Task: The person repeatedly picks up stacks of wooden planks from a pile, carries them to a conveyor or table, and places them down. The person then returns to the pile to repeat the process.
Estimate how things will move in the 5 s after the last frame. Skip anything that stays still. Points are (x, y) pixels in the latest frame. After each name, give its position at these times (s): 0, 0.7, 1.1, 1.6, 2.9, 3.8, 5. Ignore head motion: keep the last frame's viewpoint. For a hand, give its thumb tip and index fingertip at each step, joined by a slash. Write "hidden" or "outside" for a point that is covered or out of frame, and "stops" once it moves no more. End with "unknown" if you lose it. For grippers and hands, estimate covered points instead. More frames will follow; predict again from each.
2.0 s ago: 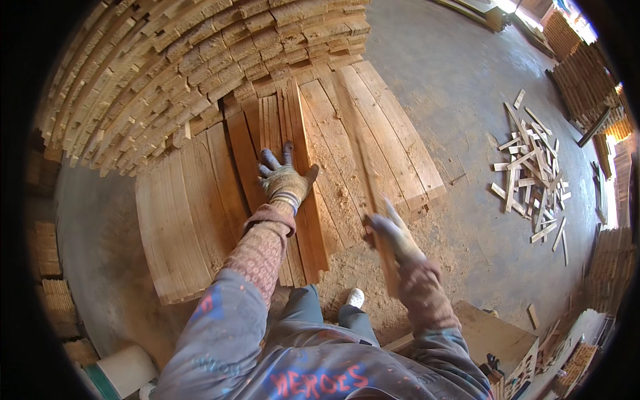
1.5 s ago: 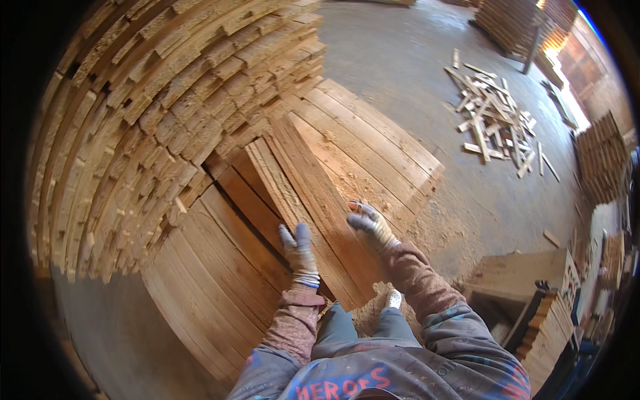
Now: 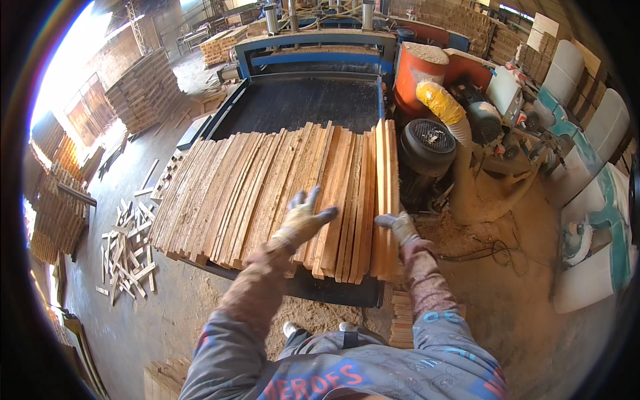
small bunch of pale wooden planks: (386, 200) (430, 161) (428, 187) (408, 200) (421, 215) (382, 194) outside
left hand: (335, 206)/(311, 184) (157, 195)/(155, 191) (179, 190)/(177, 185) (196, 163)/(197, 154) (262, 189)/(262, 175) (168, 188)/(169, 193) (169, 398)/(175, 398)
right hand: (381, 211)/(399, 208) (403, 211)/(406, 208) (390, 237)/(429, 213) (398, 238)/(428, 226) (415, 247)/(430, 235) (317, 277)/(347, 258) (175, 334)/(173, 327)

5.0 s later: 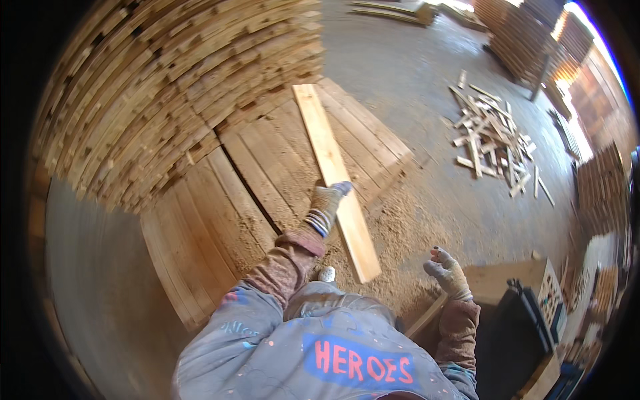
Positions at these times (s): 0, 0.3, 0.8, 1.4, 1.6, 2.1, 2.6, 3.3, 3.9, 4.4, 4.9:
small bunch of pale wooden planks: (335, 180) (276, 197) (257, 224) (259, 219) (269, 209) (199, 271) (198, 285) (188, 293) stops
small bunch of wooden planks: (370, 130) (370, 130) (347, 120) (339, 125) (339, 128) (213, 228) (198, 266) stops
thin wooden strip: hidden hidden hidden hidden hidden hidden (234, 221) (218, 212) (445, 72) hidden hidden
few light wooden planks: hidden hidden hidden hidden hidden hidden hidden (235, 203) (243, 208) (262, 195) (259, 200)
left hand: (351, 181)/(347, 184) (289, 193)/(260, 192) (280, 210)/(253, 210) (282, 207)/(253, 206) (284, 204)/(256, 205) (192, 270)/(182, 277) (204, 272)/(168, 268) (265, 268)/(246, 246) (269, 221)/(241, 217) (283, 203)/(254, 203) (246, 199)/(258, 211)
right hand: (426, 264)/(432, 250) (391, 183)/(392, 172) (360, 117)/(362, 124) (343, 124)/(338, 133) (345, 131)/(338, 135) (209, 237)/(219, 221) (250, 233)/(250, 215) (234, 232)/(245, 227) (421, 104)/(427, 90) (331, 155)/(335, 155) (321, 160)/(320, 158)

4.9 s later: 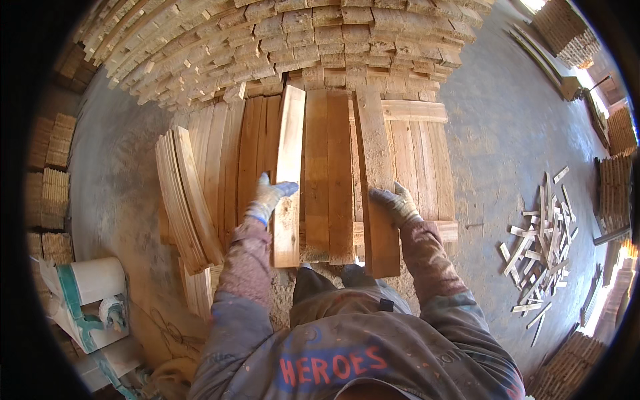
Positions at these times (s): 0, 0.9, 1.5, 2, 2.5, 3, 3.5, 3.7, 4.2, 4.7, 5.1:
few light wooden planks: (289, 175) (176, 207) (193, 197) (193, 197) (193, 197) hidden hidden hidden hidden hidden hidden
few sawdust-covered wooden planks: (377, 180) (366, 174) (200, 192) (210, 184) (210, 184) hidden hidden hidden hidden hidden hidden
flat wooden slat: (420, 232) (420, 232) (420, 232) (420, 232) (368, 234) (562, 193) hidden hidden hidden hidden hidden
flat wooden slat: (412, 110) (412, 110) (412, 110) (412, 110) (412, 110) (372, 108) (408, 154) (434, 198) (565, 215) hidden hidden
pale wooden plank: hidden hidden hidden hidden hidden hidden (367, 108) (367, 108) (371, 126) (331, 162) (191, 181)
long wooden plank: hidden hidden hidden hidden hidden (370, 234) (370, 234) (370, 234) (370, 234) (409, 213) (305, 178)
wide stack of wooden planks: hidden hidden (184, 204) (186, 187) stops
left hand: (274, 170)/(283, 182) (167, 231)/(174, 222) (177, 218)/(164, 220) (196, 206)/(167, 190) (302, 193)/(298, 172) (309, 127)/(308, 96) (368, 206)/(357, 179) (357, 169)/(351, 142) (330, 147)/(329, 143) (309, 218)/(317, 212) (223, 228)/(221, 205)
right hand: (370, 191)/(374, 182) (365, 206)/(389, 166) (199, 216)/(221, 173) (309, 241)/(314, 193) (373, 246)/(369, 214) (461, 228)/(468, 204) (375, 210)/(383, 201) (426, 224)/(424, 221) (384, 251)/(395, 214) (406, 219)/(407, 214) (295, 216)/(306, 182)

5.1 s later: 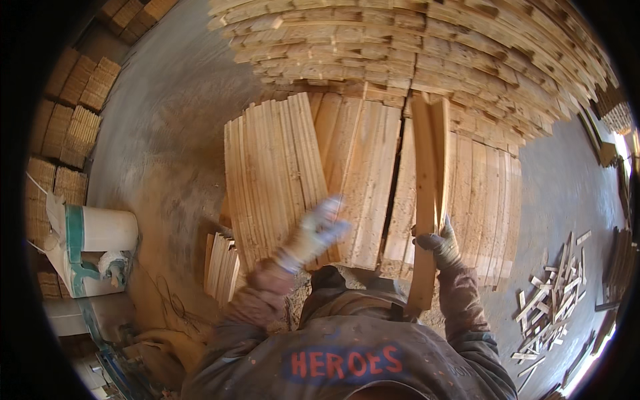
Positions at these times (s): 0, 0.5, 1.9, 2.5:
long wooden plank: (430, 200) (329, 176) hidden hidden
wide stack of wooden planks: (278, 182) (280, 180) outside outside
left hand: (343, 231)/(342, 206) (232, 190)/(241, 182) outside outside
right hand: (419, 234)/(428, 204) (327, 186)/(353, 173) outside outside

